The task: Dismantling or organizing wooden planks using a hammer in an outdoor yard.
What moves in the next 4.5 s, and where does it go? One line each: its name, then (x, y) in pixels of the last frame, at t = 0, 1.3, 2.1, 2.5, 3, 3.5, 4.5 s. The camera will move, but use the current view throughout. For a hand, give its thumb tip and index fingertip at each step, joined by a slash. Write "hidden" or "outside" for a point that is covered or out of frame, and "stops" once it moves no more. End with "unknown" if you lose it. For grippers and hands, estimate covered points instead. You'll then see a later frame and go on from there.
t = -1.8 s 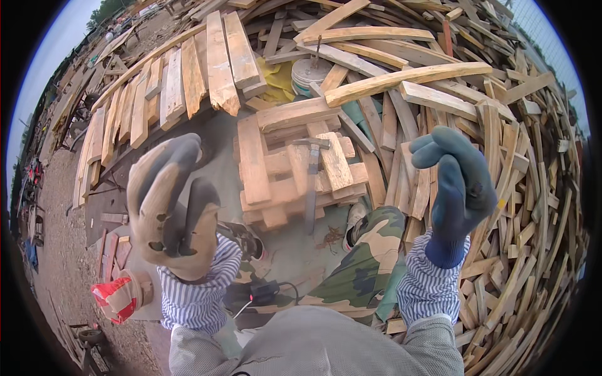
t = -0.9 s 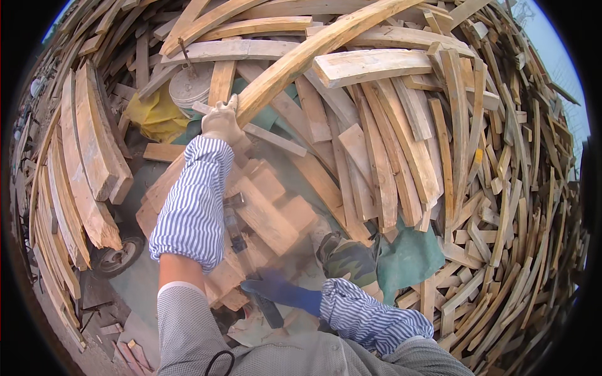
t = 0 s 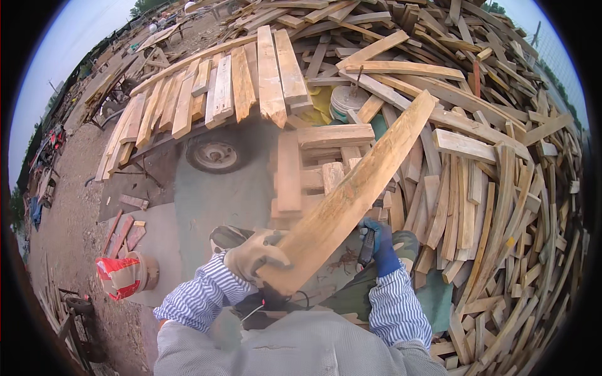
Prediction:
claw hammer: (372, 231) (409, 207) (352, 204) (337, 238) stops
long yellowish wooden plank: (357, 188) (322, 156) (311, 151) (303, 177) (352, 210) (378, 213) (293, 150)
left hand: (287, 283)/(289, 266) (257, 234)/(254, 207) (286, 252)/(274, 216) (301, 271)/(306, 249) (324, 222)/(329, 225) (397, 243)/(396, 239) (227, 151)/(247, 117)
right hand: (366, 222)/(364, 221) (404, 222)/(401, 217) (350, 225)/(359, 214) (321, 256)/(313, 254) (396, 295)/(389, 289) (462, 327)/(450, 323) (456, 225)/(444, 230)

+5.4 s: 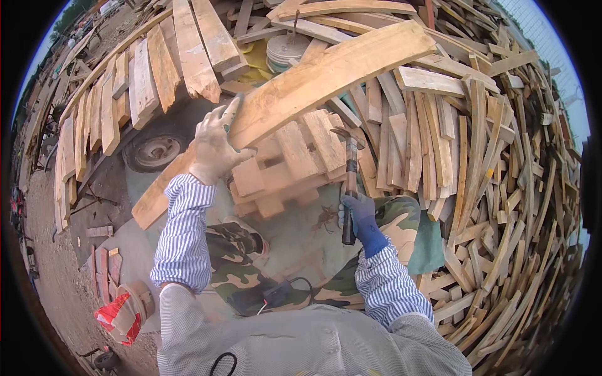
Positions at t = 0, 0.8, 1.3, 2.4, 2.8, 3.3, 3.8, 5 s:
claw hammer: (351, 183) (450, 160) (436, 173) (445, 151) (406, 165) (399, 169) (446, 142) (414, 182)
long yellowish wooden plank: (277, 103) (267, 133) (256, 156) (258, 164) (260, 162) (263, 162) (251, 161) (246, 168)
left hand: (249, 153)/(235, 98) (256, 150)/(250, 117) (244, 176)/(244, 148) (250, 180)/(245, 157) (252, 177)/(247, 154) (254, 176)/(251, 154) (249, 175)/(241, 154) (268, 174)/(267, 140)
right hand: (343, 197)/(343, 198) (420, 187)/(416, 183) (396, 196)/(393, 195) (395, 162)/(392, 166) (365, 179)/(365, 183) (363, 181)/(363, 182) (395, 147)/(391, 151) (377, 191)/(375, 191)

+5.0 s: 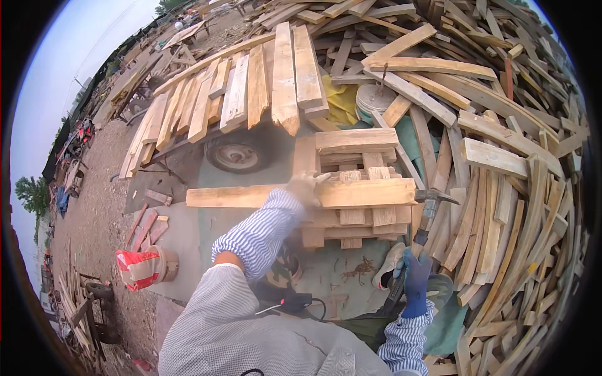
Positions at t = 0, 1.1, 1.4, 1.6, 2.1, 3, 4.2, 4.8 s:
claw hammer: (418, 244) (427, 218) (424, 223) (418, 221) (404, 226) (358, 224) (336, 223) (336, 223)
long yellowish wooden plank: (301, 195) (304, 189) (299, 195) (292, 194) (294, 187) (300, 180) (180, 144) (284, 171)
left hand: (318, 206)/(327, 176) (313, 195)/(324, 168) (322, 200)/(331, 173) (322, 206)/(327, 177) (313, 195)/(317, 170) (312, 175)/(317, 162) unknown
right hand: (406, 250)/(405, 250) (423, 217)/(417, 213) (419, 224)/(413, 220) (415, 219)/(407, 215) (395, 238)/(389, 233) (338, 242)/(331, 241) (321, 246)/(322, 220) (361, 292)/(358, 294)

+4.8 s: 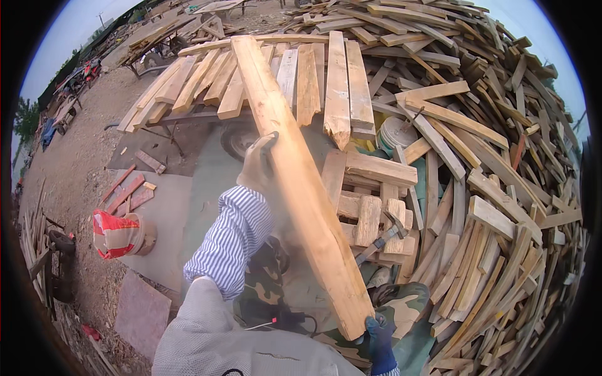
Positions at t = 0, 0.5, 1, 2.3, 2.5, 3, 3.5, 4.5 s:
claw hammer: (379, 243) (379, 243) (379, 243) (453, 264) (446, 264) (428, 265) (367, 243) (352, 231)
long yellowish wooden plank: (296, 179) (184, 105) stops
short whitish wooden plank: (492, 218) (492, 218) (492, 218) (503, 224) (500, 216) (383, 214) (371, 212) (363, 209)
left hand: (262, 143)/(265, 129) (264, 164)/(266, 164) (327, 228)/(328, 223) (468, 208)/(486, 199) (448, 191)/(464, 179) (299, 221)/(305, 201) (318, 230)/(310, 213) (323, 220)/(321, 210)
right hand: (367, 315)/(361, 315) (371, 213)/(357, 203) (347, 256)/(345, 255) (444, 255)/(440, 252) (444, 253)/(441, 249) (424, 248)/(419, 247) (359, 257)/(365, 254) (354, 245)/(360, 244)

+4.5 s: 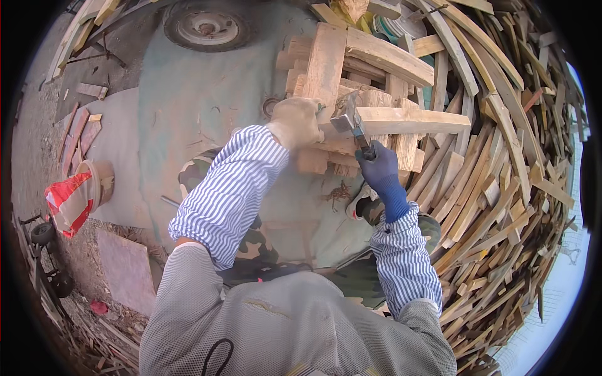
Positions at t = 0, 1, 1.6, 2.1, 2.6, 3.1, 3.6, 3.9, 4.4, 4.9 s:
claw hammer: (362, 141) (380, 186) (412, 189) (362, 165) (396, 162) (403, 179) (413, 166) (396, 152) (334, 193) (392, 149)
short whitish wooden plank: (395, 121) (389, 125) (394, 118) (394, 119) (388, 114) (385, 108) (366, 116) (362, 118) (381, 124) (360, 122)
left hand: (318, 119)/(314, 104) (315, 114)/(327, 104) (313, 112)/(319, 90) (312, 117)/(316, 91) (313, 117)/(319, 93) (297, 92)/(306, 76) (294, 81)/(279, 72) (318, 78)/(304, 66) (339, 74)/(320, 53) (318, 76)/(299, 54)
right hand: (358, 154)/(364, 154) (379, 167)/(366, 162) (403, 174)/(389, 161) (344, 159)/(344, 168) (356, 160)/(354, 168) (370, 181)/(369, 187) (401, 178)/(400, 162) (396, 161)/(394, 157) (333, 200)/(340, 181) (427, 177)/(433, 170)

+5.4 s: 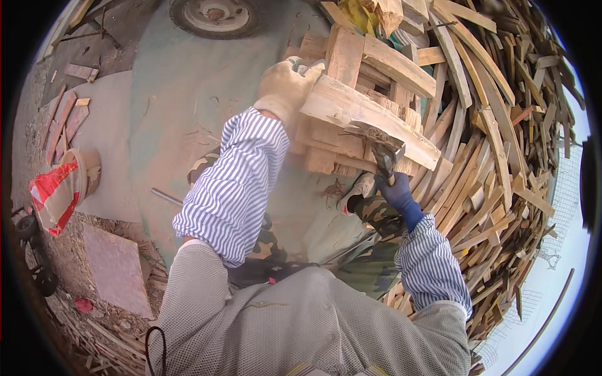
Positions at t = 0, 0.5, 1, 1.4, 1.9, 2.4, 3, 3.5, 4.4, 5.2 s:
claw hammer: (386, 160) (429, 232) (412, 241) (412, 245) (419, 196) (386, 169) (386, 170) (422, 178) (464, 179) (429, 177)
short whitish wooden plank: (369, 118) (366, 119) (363, 116) (347, 111) (342, 110) (346, 115) (347, 115) (351, 115) stops
left hand: (312, 73)/(291, 64) (277, 117)/(293, 74) (349, 112)/(352, 79) (321, 112)/(332, 82) (324, 127)/(349, 93) (327, 131)/(353, 98) (332, 131)/(354, 96) (331, 131)/(354, 97) (329, 130)/(354, 96) (335, 129)/(359, 97)
right hand: (374, 179)/(376, 177) (407, 245)/(407, 247) (396, 251)/(393, 252) (397, 256)/(395, 256) (410, 205)/(412, 201) (380, 175)/(384, 182) (384, 179)/(389, 182) (422, 189)/(408, 187) (464, 186)/(446, 183) (438, 176)/(425, 184)

